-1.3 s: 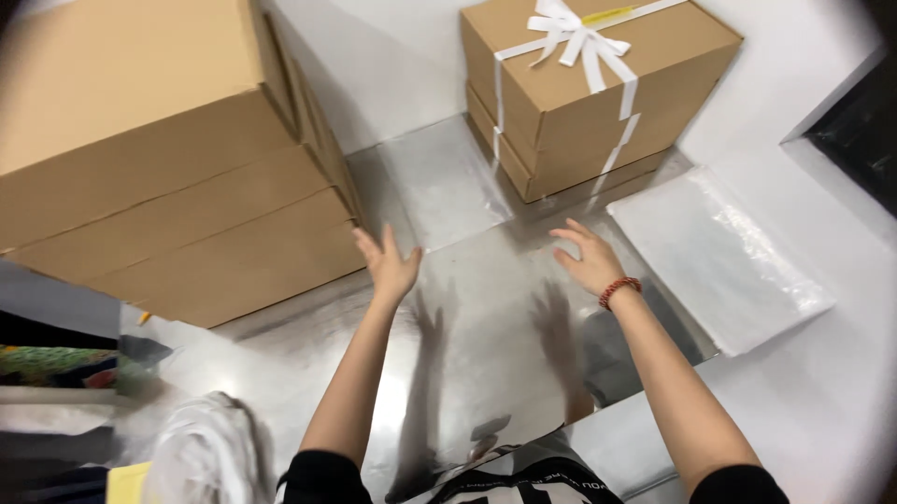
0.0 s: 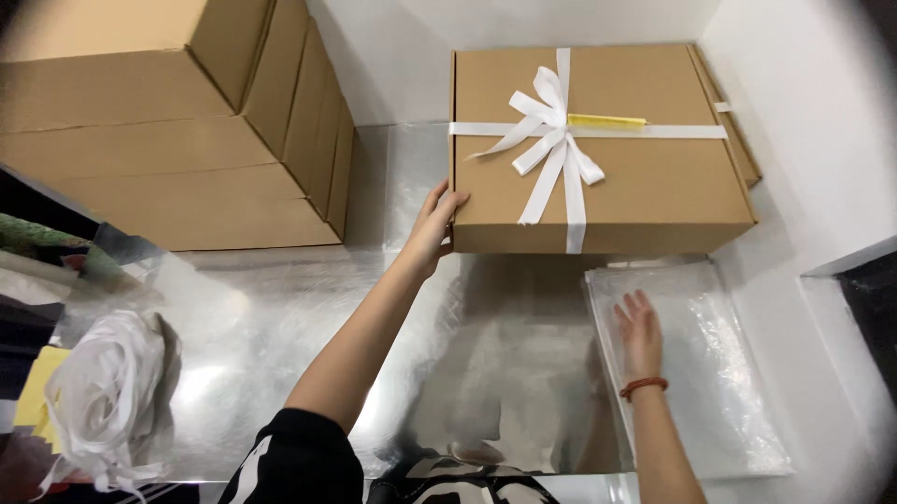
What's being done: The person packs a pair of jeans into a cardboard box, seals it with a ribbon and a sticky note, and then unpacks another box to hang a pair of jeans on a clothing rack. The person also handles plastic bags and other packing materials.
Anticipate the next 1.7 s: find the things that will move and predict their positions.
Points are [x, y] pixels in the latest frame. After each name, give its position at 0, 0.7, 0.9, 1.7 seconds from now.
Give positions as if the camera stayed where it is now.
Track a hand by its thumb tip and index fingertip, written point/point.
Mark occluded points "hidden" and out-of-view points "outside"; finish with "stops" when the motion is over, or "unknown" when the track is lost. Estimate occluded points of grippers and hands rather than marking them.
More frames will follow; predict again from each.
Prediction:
cardboard box tied with white ribbon: [594, 144] [346, 365] [325, 371] [287, 383]
folded yellow sticky note: [607, 122] [349, 350] [326, 364] [322, 343]
left hand: [471, 188]/[451, 181] [195, 438]/[224, 404] [197, 451]/[204, 405] [240, 394]/[250, 373]
right hand: [650, 304]/[641, 291] [463, 382]/[467, 349] [424, 380]/[439, 349] [350, 357]/[345, 363]

